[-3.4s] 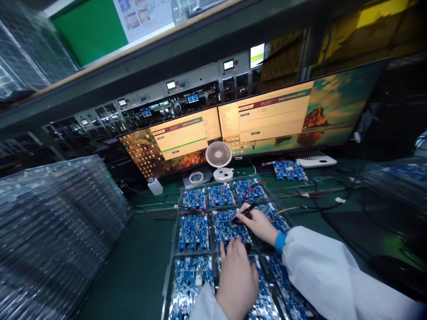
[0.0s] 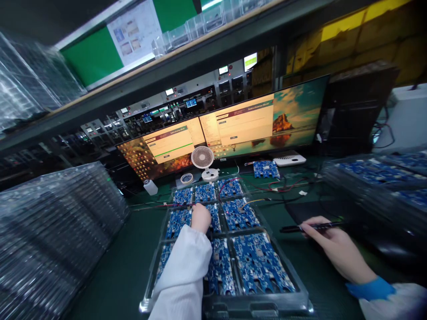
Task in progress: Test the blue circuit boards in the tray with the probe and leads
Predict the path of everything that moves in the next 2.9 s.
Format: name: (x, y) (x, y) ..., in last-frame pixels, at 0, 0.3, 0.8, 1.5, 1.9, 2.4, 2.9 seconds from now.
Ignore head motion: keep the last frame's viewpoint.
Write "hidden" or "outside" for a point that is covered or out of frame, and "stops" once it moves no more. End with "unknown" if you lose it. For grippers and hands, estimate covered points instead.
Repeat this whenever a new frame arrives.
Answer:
black marker pen: hidden (312, 227) (305, 233) (302, 235) stops
black pen cap: hidden (289, 229) (280, 235) stops
red and black test lead: (175, 211) (168, 223) (157, 244) (160, 241) (157, 241) (136, 250) (144, 239)

